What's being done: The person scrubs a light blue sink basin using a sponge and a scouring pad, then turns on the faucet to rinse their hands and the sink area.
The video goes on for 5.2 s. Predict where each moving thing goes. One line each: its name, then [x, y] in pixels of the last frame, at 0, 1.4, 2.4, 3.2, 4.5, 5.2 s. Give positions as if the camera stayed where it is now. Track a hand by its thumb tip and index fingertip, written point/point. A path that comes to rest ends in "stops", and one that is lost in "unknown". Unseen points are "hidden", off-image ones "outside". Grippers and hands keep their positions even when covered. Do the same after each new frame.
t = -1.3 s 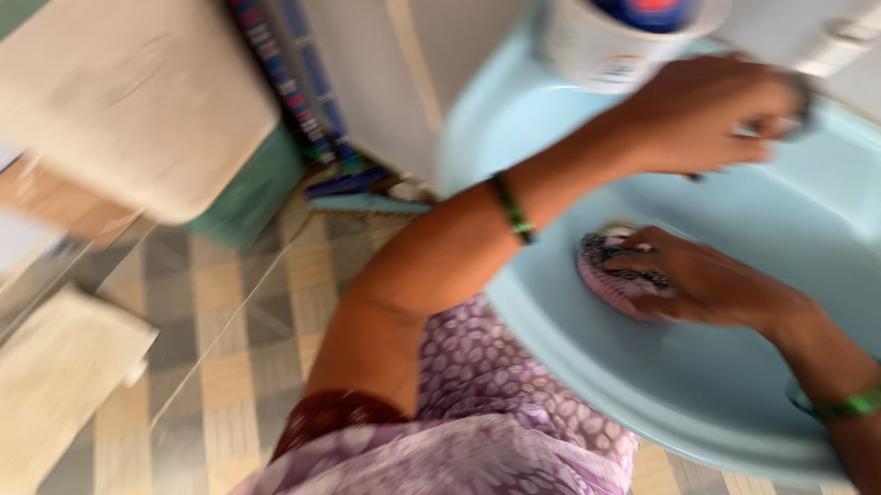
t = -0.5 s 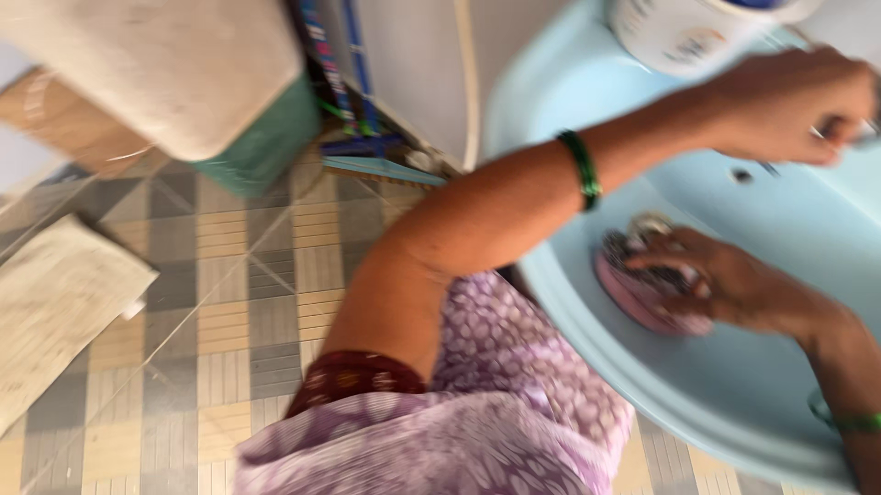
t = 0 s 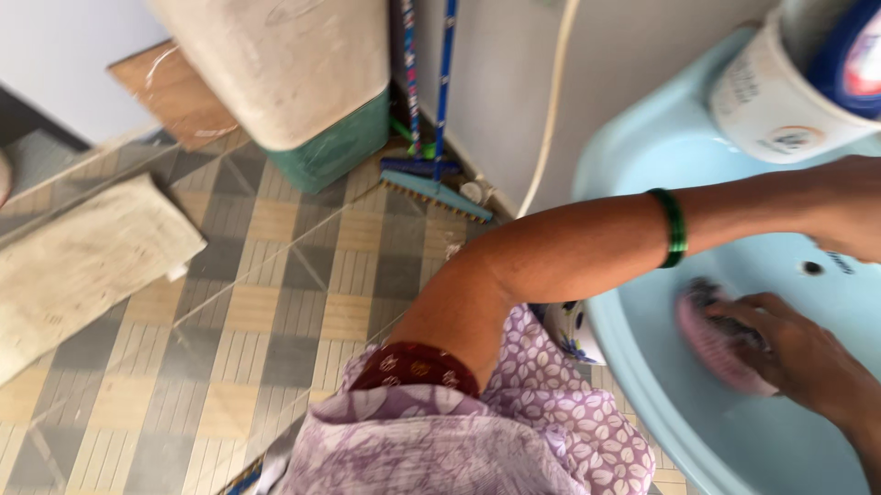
pink sponge with steel scouring pad: [724, 337] [688, 359] [777, 374] [709, 406] [802, 257] [830, 302]
right hand: [730, 355]/[710, 313] [698, 369]/[667, 316] [749, 361]/[723, 343] [729, 396]/[708, 369] [746, 250]/[749, 246] [774, 303]/[784, 293]

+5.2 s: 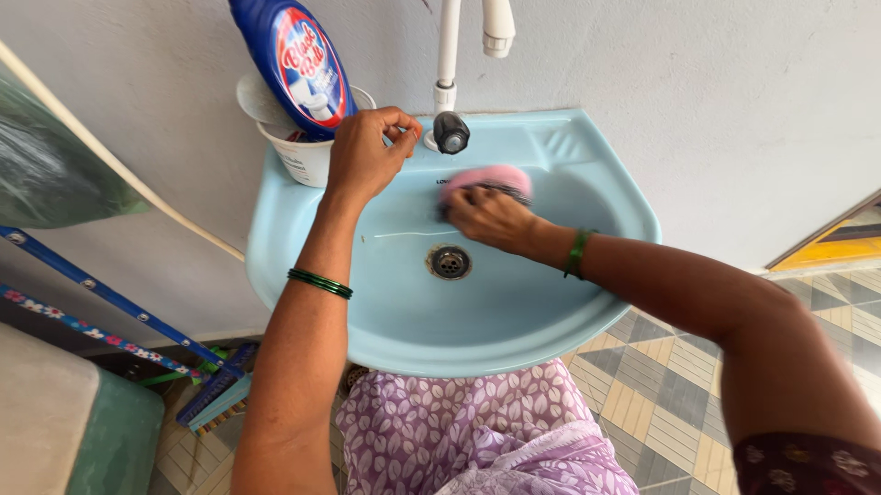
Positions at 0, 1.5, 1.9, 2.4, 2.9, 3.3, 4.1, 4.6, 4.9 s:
pink sponge with steel scouring pad: [486, 190] [397, 313] [396, 241] [452, 283] [394, 245] [496, 221] [440, 300] [417, 280] [488, 248]
right hand: [472, 215]/[469, 206] [402, 318]/[375, 304] [398, 242]/[382, 234] [447, 266]/[420, 271] [405, 247]/[378, 246] [475, 225]/[463, 223] [445, 282]/[429, 273] [422, 272]/[406, 261] [471, 238]/[467, 235]

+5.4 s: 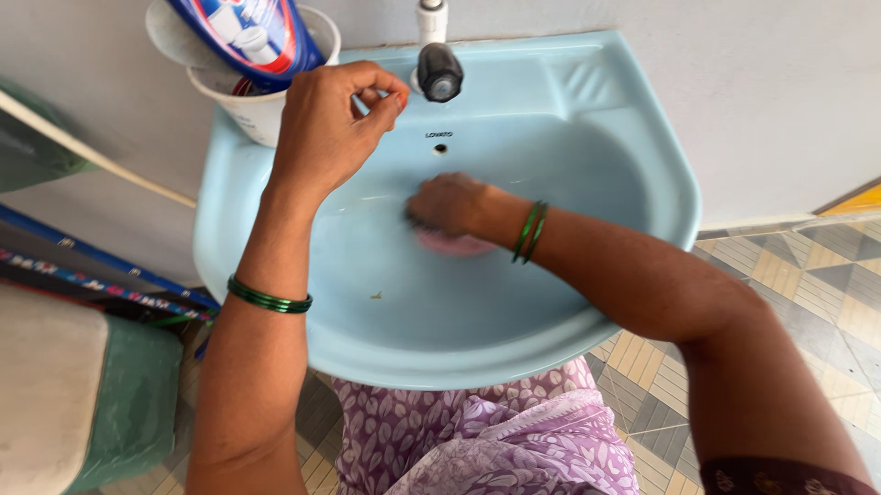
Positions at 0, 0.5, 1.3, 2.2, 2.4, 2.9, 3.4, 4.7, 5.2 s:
pink sponge with steel scouring pad: [452, 234] [410, 287] [474, 214] [454, 285] [426, 291] [370, 219] [383, 233] [391, 116] [392, 111]
left hand: [399, 96]/[404, 95] [402, 91]/[404, 92] [396, 87]/[401, 89] [403, 79]/[410, 81] [395, 71]/[405, 78] [390, 61]/[392, 66] [380, 49]/[377, 63] [310, 70]/[313, 56] [321, 85]/[319, 65]
right hand: [438, 237]/[431, 231] [412, 292]/[377, 287] [465, 216]/[451, 209] [446, 277]/[420, 284] [416, 290]/[388, 289] [388, 225]/[356, 211] [379, 273]/[360, 269] [409, 111]/[385, 90] [407, 107]/[386, 86]

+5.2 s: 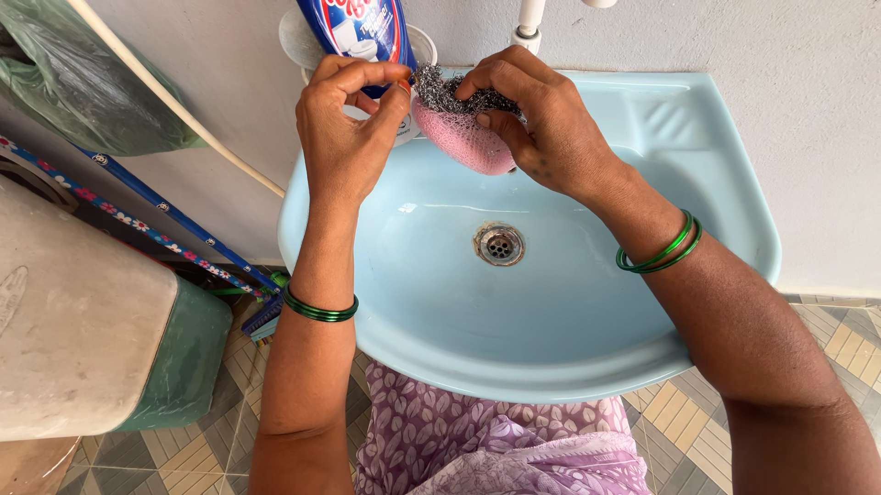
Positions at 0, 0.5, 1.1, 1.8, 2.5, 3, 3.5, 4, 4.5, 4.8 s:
pink sponge with steel scouring pad: [465, 121] [469, 122] [454, 140] [487, 222] [497, 238] [504, 226] [534, 228] [458, 220] [448, 208] [422, 253]
left hand: [402, 89]/[404, 71] [365, 67]/[368, 62] [184, 363]/[186, 359] [162, 403]/[160, 408] [440, 38]/[444, 17] [487, 77]/[484, 65] [455, 55]/[455, 50] [448, 52]/[450, 48] [443, 51]/[445, 46] [440, 50]/[445, 46]
right hand: [480, 120]/[465, 97] [485, 121]/[467, 98] [475, 133]/[450, 110] [490, 217]/[462, 207] [491, 246]/[472, 232] [474, 259]/[474, 247] [494, 243]/[500, 239] [458, 245]/[425, 222] [458, 241]/[423, 218] [446, 271]/[404, 237]

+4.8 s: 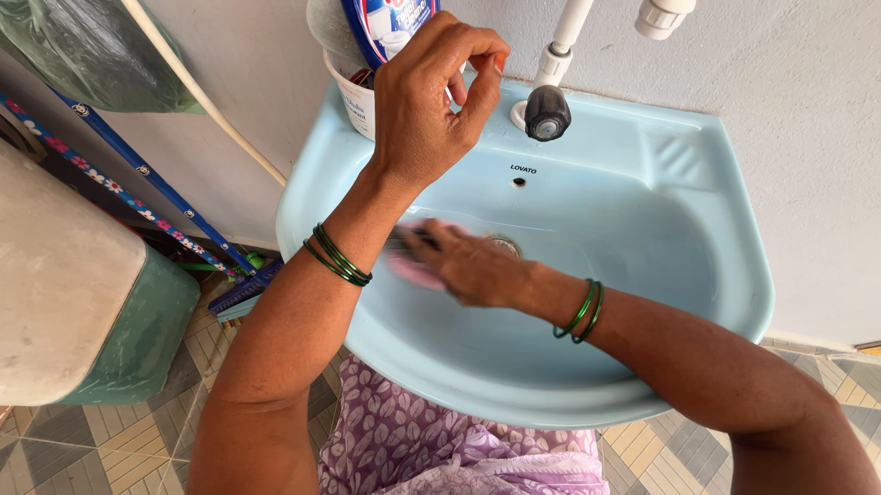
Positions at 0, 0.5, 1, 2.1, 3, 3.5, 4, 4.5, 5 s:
pink sponge with steel scouring pad: [427, 254] [475, 200] [582, 226] [439, 222] [417, 275] [445, 290] [470, 314] [472, 321] [465, 303]
left hand: [496, 57]/[503, 54] [499, 52]/[503, 48] [491, 47]/[494, 48] [477, 44]/[483, 45] [485, 47]/[489, 48] [483, 40]/[490, 42] [478, 44]/[483, 47] [508, 72]/[508, 74] [516, 87]/[517, 86]
right hand: [448, 276]/[411, 235] [475, 240]/[467, 213] [529, 244]/[535, 226] [448, 255]/[417, 220] [446, 284]/[404, 248] [462, 295]/[423, 266] [476, 308]/[448, 291] [480, 314]/[453, 293] [468, 298]/[442, 280]

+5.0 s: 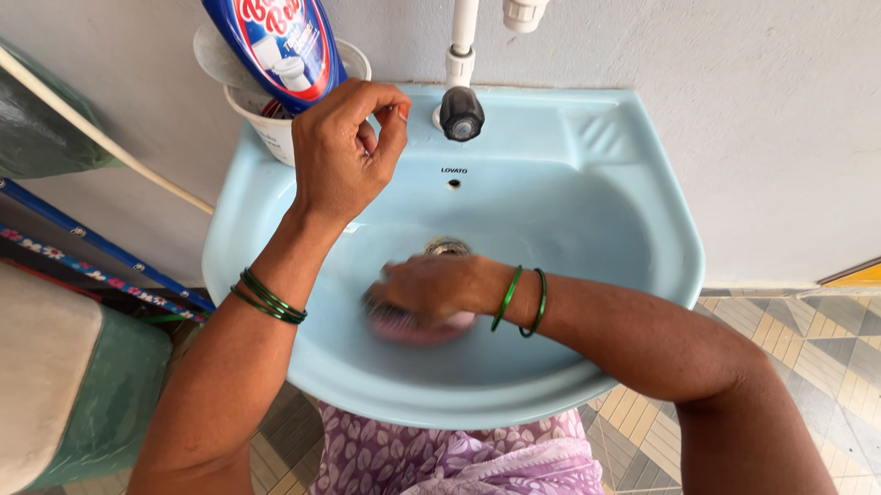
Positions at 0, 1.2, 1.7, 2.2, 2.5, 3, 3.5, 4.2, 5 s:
pink sponge with steel scouring pad: [417, 316] [566, 200] [616, 240] [539, 195] [591, 241] [597, 214] [555, 190] [579, 209] [518, 248]
left hand: [403, 104]/[403, 104] [407, 113]/[406, 116] [413, 126]/[410, 126] [426, 135]/[421, 137] [425, 137]/[420, 137] [425, 134]/[422, 133] [426, 135]/[426, 133] [429, 143]/[427, 142] [427, 141]/[425, 141]
right hand: [418, 311]/[392, 297] [518, 226]/[519, 214] [556, 259]/[560, 256] [513, 210]/[516, 208] [532, 246]/[535, 247] [535, 224]/[534, 219] [506, 218]/[510, 209] [516, 230]/[523, 218] [499, 253]/[491, 249]

